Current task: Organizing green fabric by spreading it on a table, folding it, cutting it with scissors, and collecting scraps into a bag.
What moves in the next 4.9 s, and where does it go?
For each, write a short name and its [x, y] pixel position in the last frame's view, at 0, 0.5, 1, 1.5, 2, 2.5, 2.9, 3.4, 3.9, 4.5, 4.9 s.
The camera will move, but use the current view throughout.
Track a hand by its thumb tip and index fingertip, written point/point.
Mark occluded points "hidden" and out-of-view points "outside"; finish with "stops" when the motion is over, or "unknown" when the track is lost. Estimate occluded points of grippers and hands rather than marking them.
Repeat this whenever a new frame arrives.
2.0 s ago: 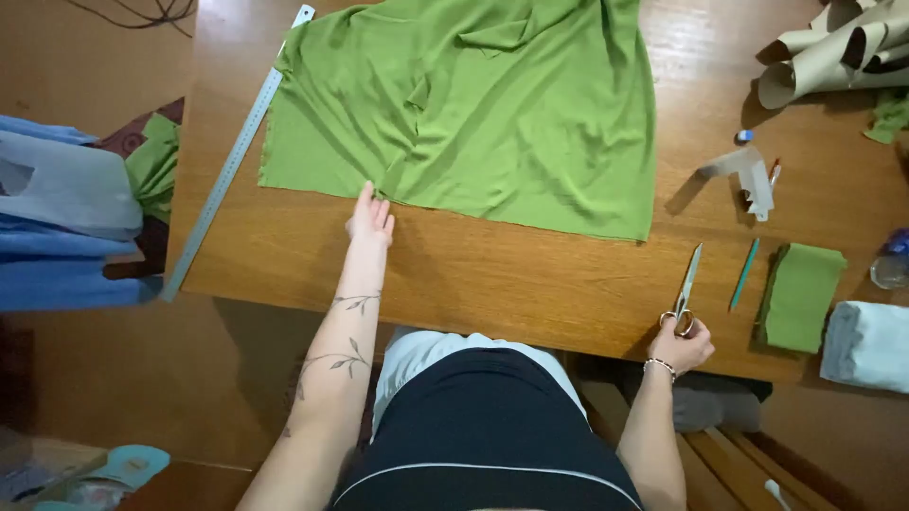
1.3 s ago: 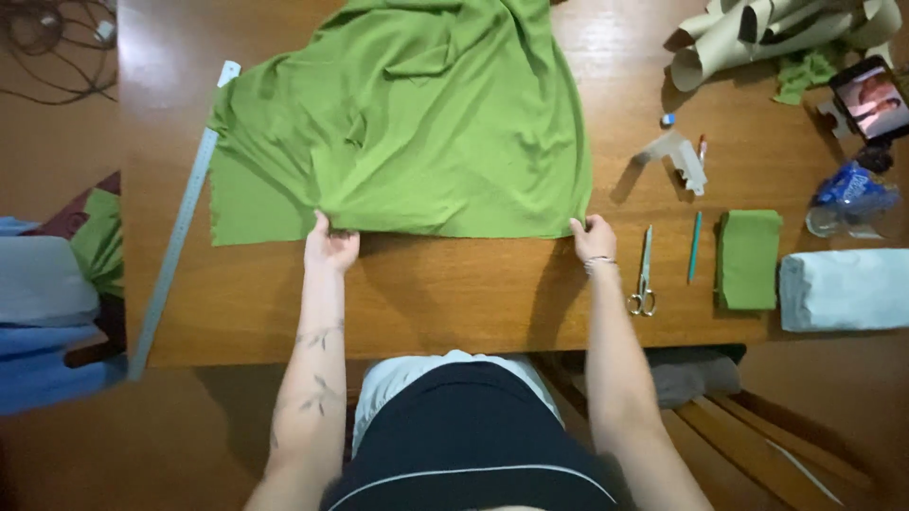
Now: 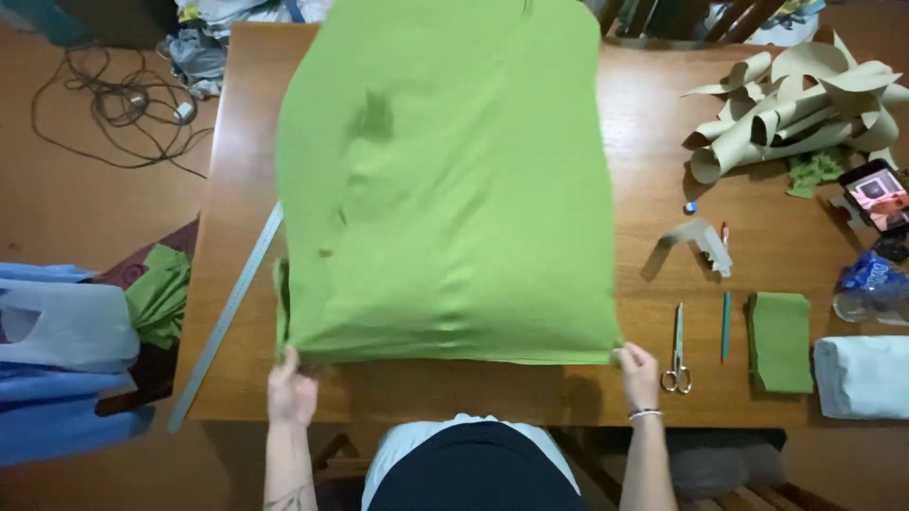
large green fabric: [447, 185] [406, 236] [409, 264] [407, 259] [407, 259] [407, 270] [416, 269] [421, 340] [402, 325] [417, 245] [412, 240]
left hand: [292, 341]/[295, 329] [346, 400]/[322, 406] [334, 412]/[321, 416] [384, 343]/[363, 336] [321, 416]/[278, 445] [389, 411]/[381, 426] [315, 406]/[312, 394] outside/[235, 465] [225, 456]/[234, 434] [303, 154]/[296, 172] [332, 128]/[336, 137]
right hand: [618, 350]/[617, 345] [601, 386]/[608, 396] [603, 384]/[612, 387] [510, 341]/[516, 337] [594, 380]/[625, 373] [617, 352]/[624, 350] [657, 330]/[667, 311] [713, 459]/[718, 447] [722, 433]/[729, 409] [615, 152]/[614, 150] [556, 133]/[578, 124]

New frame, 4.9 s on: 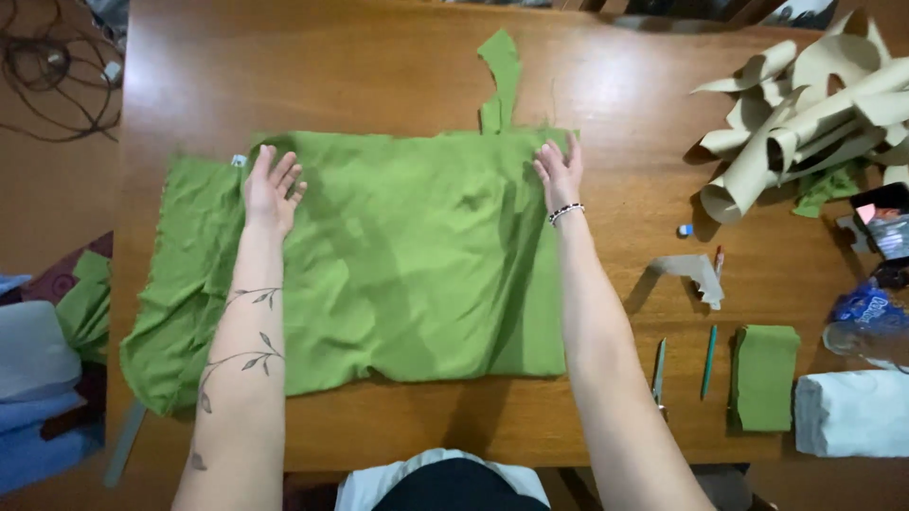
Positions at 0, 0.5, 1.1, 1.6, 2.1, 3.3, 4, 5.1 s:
large green fabric: [376, 258] [375, 258] [364, 286] [356, 286] [361, 288] [273, 114] outside [410, 84]
left hand: [263, 145]/[273, 148] [501, 405]/[506, 360] [400, 433]/[412, 421] [421, 460]/[422, 453] [422, 451]/[432, 437] unknown
right hand: [544, 144]/[572, 130] [539, 294]/[562, 298] [550, 298]/[569, 298] [559, 260]/[565, 260] [571, 273]/[584, 270] unknown

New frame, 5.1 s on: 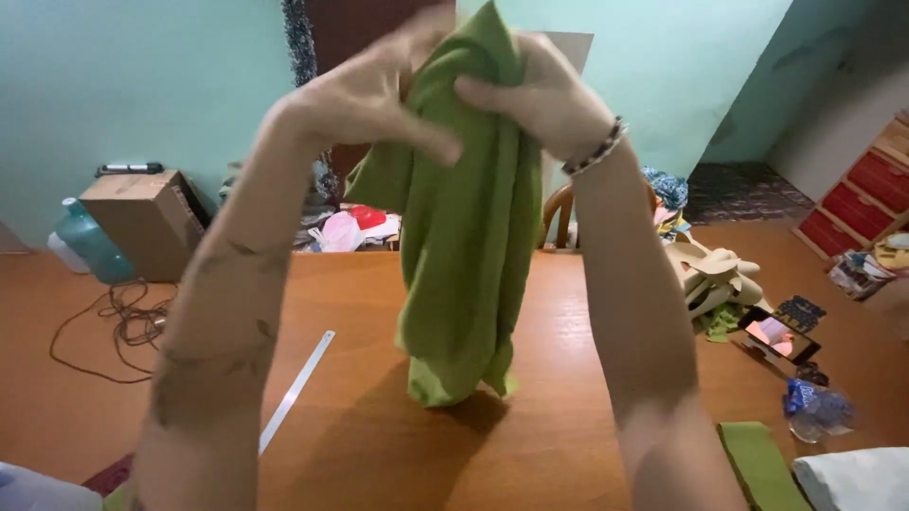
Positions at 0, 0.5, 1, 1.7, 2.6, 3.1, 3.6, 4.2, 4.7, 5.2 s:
large green fabric: [462, 213] [461, 235] [434, 166] [422, 442] [421, 393] [421, 396] [433, 365] [425, 441] [428, 439] [432, 438]
left hand: [455, 157]/[488, 61] [395, 116]/[409, 86] [341, 116]/[324, 116] outside [383, 390]/[359, 378] [384, 390]/[376, 397] [386, 359]/[375, 332] [386, 450]/[368, 423] [423, 476]/[418, 441] [399, 448]/[369, 453]
right hand: [457, 87]/[453, 71] [552, 95]/[520, 92] [561, 118]/[545, 107] outside [453, 375]/[470, 366] [447, 388]/[462, 395] [477, 365]/[486, 341] [459, 422]/[471, 395] [421, 459]/[417, 430] [467, 447]/[468, 419]

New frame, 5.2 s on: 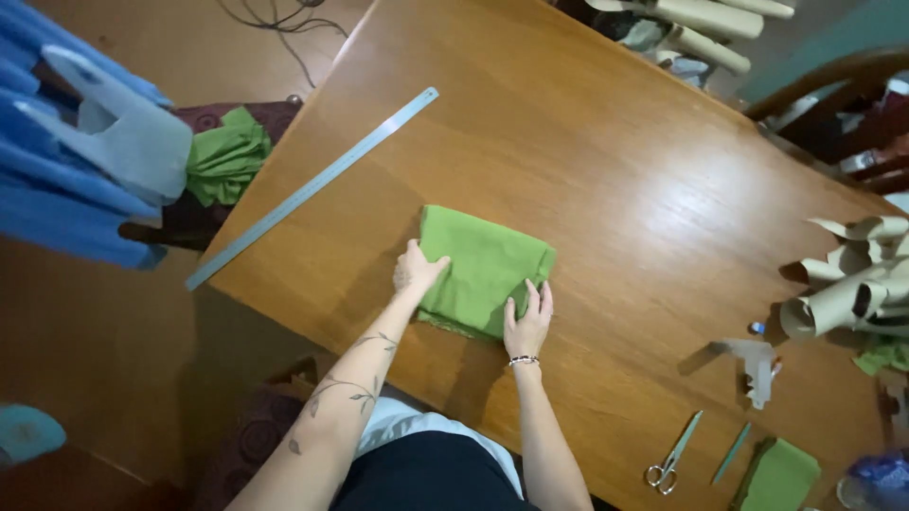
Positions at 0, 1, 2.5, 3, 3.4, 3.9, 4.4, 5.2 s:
large green fabric: [483, 270] [490, 269] [424, 42] stops
bunch of green fabric scraps: [227, 156] [227, 156] [227, 156] [222, 155] [194, 123] [316, 142] [338, 237] [338, 237]
white plastic bag: [125, 142] [125, 142] [125, 142] [125, 142] [125, 142] [125, 142] [140, 129] [211, 79]
small folded green fabric piece: hidden hidden hidden hidden hidden [2, 40] [86, 97] [156, 96]
left hand: [448, 260]/[419, 245] [474, 342]/[472, 320] [271, 173]/[223, 135] [209, 171]/[199, 148] [201, 145]/[177, 130] [325, 222]/[345, 172] [78, 102]/[66, 121] [99, 75]/outside
right hand: [510, 301]/[528, 279] [483, 267]/[517, 266] [311, 141]/[323, 127] [308, 136]/[314, 127] [321, 142]/[323, 133] [218, 160]/[289, 155] [386, 172]/[414, 155] [231, 51]/[243, 30]

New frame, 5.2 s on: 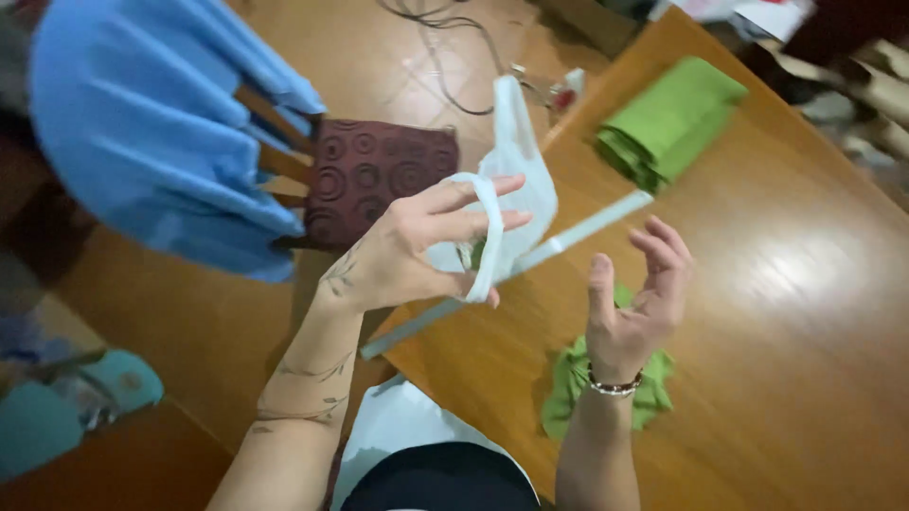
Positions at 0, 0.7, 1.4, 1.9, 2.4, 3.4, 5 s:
white plastic bag: [497, 206] [616, 382] [643, 397] [623, 412] [630, 417] [558, 371] [880, 317]
small folded green fabric piece: [456, 236] [670, 369] [580, 335] [651, 393] [851, 495] [701, 399] [701, 399]
left hand: [501, 298]/[523, 221] [583, 437]/[668, 418] [599, 457]/[667, 427] [608, 457]/[665, 404] [566, 475]/[622, 421] [552, 498]/[608, 409] [825, 232]/[812, 195]
right hand: [606, 255]/[632, 239] [634, 402]/[657, 369] [594, 336]/[607, 341] [773, 496]/[786, 474] outside [567, 298]/[561, 295] [885, 319]/outside

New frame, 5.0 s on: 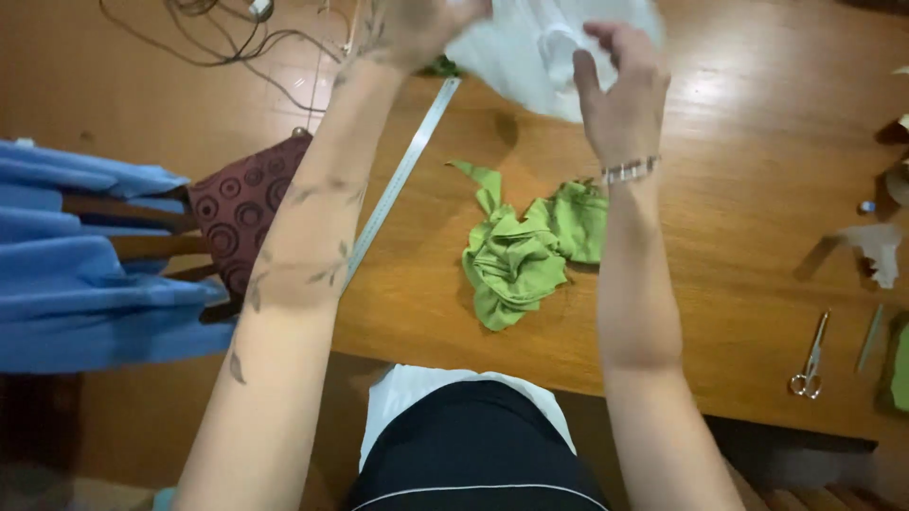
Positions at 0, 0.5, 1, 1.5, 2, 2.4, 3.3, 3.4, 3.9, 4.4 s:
white plastic bag: [554, 50] [629, 25] [629, 25] hidden hidden hidden hidden hidden hidden hidden
wooden chair with patterned maroon seat: hidden hidden hidden [590, 473] outside outside outside outside outside outside
left hand: [495, 11]/outside [539, 224]/[542, 185] [533, 322]/[560, 278] [513, 411]/[545, 385] [445, 485]/[449, 462] outside outside outside outside outside
right hand: [580, 51]/[587, 26] [591, 254]/[602, 226] [627, 382]/[627, 370] [592, 430]/[619, 425] outside outside outside outside outside outside

